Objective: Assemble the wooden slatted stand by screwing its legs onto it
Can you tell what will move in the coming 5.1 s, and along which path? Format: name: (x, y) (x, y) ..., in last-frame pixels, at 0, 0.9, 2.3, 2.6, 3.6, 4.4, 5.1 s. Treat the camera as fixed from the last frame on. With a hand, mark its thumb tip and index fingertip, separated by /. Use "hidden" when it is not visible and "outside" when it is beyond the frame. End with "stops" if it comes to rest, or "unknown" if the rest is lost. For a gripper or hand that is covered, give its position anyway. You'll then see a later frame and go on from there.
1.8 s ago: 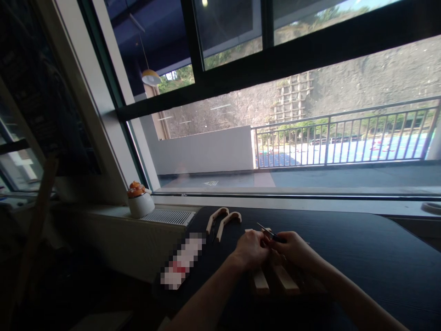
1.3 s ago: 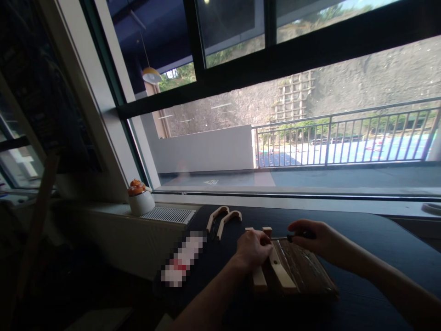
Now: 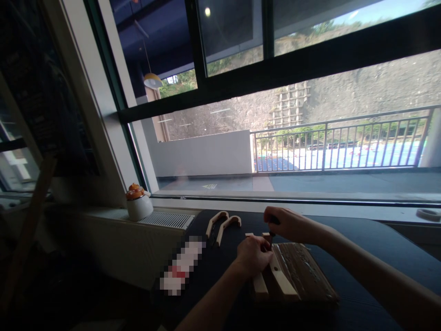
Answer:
black-handled screwdriver: (272, 226) hidden hidden (337, 295) (335, 292) (335, 294) (338, 287)
left hand: (271, 254)/(273, 252) (271, 252)/(273, 252) (260, 233)/(260, 237) (266, 241)/(268, 242) (270, 248)/(270, 252) (271, 249)/(273, 252) (273, 246)/(273, 248)
right hand: (271, 224)/(266, 223) (292, 274)/(278, 263) (291, 276)/(275, 267) (289, 286)/(269, 277) (287, 286)/(269, 281) (287, 285)/(269, 279) (295, 278)/(274, 267)

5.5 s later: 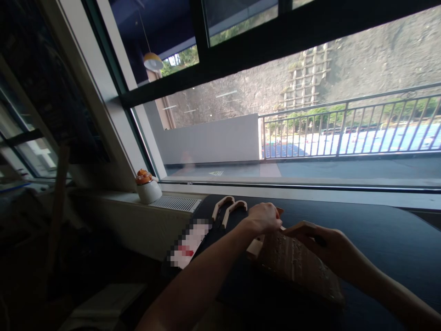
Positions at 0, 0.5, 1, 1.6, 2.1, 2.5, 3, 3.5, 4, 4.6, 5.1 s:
black-handled screwdriver: (320, 241) (318, 243) (319, 246) hidden hidden hidden (352, 279) (351, 285) (347, 276) (348, 281) (352, 283)
curved light wooden leg: (285, 231) (286, 231) (286, 235) (286, 237) (280, 244) (285, 245) (275, 246) (274, 249) (274, 247) (273, 248) (287, 245)
dark wooden slatted stand: (296, 267) (296, 267) (294, 265) (286, 263) (290, 252) (293, 245) (303, 246) stops
left hand: (283, 222)/(280, 226) (283, 224)/(282, 227) (284, 225)/(284, 228) (281, 227)/(283, 228) (282, 230)/(285, 228) (276, 230)/(277, 231) (276, 231)/(278, 232) (274, 233)/(277, 234) (272, 230)/(272, 233) (274, 234)/(274, 234) (278, 226)/(280, 227)
right hand: (296, 237)/(288, 232) (294, 241)/(285, 234) (298, 246)/(288, 239) (303, 253)/(290, 240) (298, 268)/(282, 250) (312, 259)/(291, 248) (291, 263)/(276, 257) (290, 266)/(277, 267) (293, 264)/(276, 259) (291, 265)/(275, 263) (310, 257)/(290, 245)

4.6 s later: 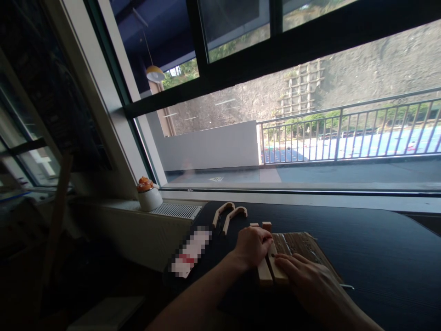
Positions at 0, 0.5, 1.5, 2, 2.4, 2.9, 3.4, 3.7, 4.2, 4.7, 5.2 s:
black-handled screwdriver: (346, 286) (350, 288) (358, 291) (357, 293) (356, 293) (355, 289) (340, 271) (331, 262) (318, 247) (312, 247) (312, 252)
curved light wooden leg: (273, 255) (286, 251) (280, 255) (280, 256) (280, 256) (280, 254) (287, 251) (289, 250) (285, 236) (283, 237) (283, 241)
left hand: (273, 240)/(274, 241) (277, 232)/(279, 233) (279, 233)/(277, 235) (279, 237)/(276, 240) (278, 239)/(276, 242) (278, 234)/(278, 237) (282, 233)/(281, 235) (285, 233)/(282, 235) (278, 233)/(283, 232) (279, 239)/(280, 238) (277, 239)/(281, 236)
right hand: (291, 271)/(275, 269) (309, 263)/(289, 251) (300, 273)/(283, 268) (296, 275)/(285, 276) (300, 276)/(285, 276) (300, 273)/(285, 272) (312, 267)/(291, 256) (313, 266)/(293, 255) (300, 243)/(286, 240) (294, 242)/(283, 241) (296, 247)/(282, 243)

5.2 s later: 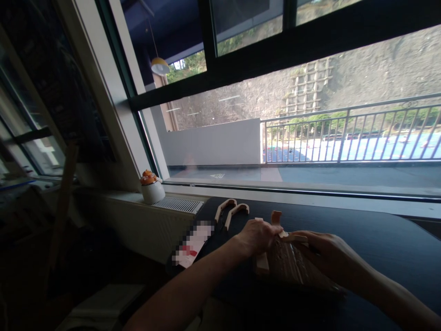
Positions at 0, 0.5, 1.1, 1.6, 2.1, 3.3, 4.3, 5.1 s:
black-handled screwdriver: (314, 250) (315, 256) (359, 277) (347, 256) (336, 239) hidden (353, 265) (353, 266)
curved light wooden leg: (285, 238) (285, 241) (282, 247) (283, 251) stops
left hand: (279, 237)/(282, 233) (278, 240)/(283, 235) (277, 240)/(284, 233) (282, 235)/(285, 236) (281, 235)/(282, 236) (280, 236)/(283, 237) (288, 284)/(284, 263) (293, 270)/(290, 262)
right hand: (298, 244)/(284, 240) (300, 249)/(287, 245) (300, 260)/(283, 254) (300, 265)/(284, 263) (315, 222)/(302, 217) (295, 242)/(278, 233) stops

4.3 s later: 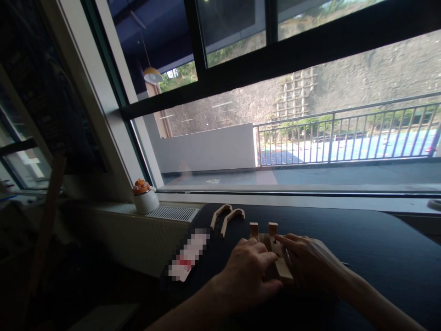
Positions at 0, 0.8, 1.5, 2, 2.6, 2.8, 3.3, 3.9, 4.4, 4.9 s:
black-handled screwdriver: (345, 264) (345, 265) (345, 265) (313, 243) (289, 221) (284, 221) (278, 220) (273, 218) stops
left hand: (283, 290)/(279, 267) (287, 274)/(284, 266) (277, 242)/(277, 241) stops
right hand: (286, 248)/(275, 242) (289, 248)/(275, 240) (291, 249)/(272, 237) (305, 210)/(295, 213) (283, 216)/(281, 213) (279, 217)/(277, 214) (274, 213)/(270, 212) (273, 218)/(265, 209) (271, 214)/(263, 206) (273, 210)/(262, 203)

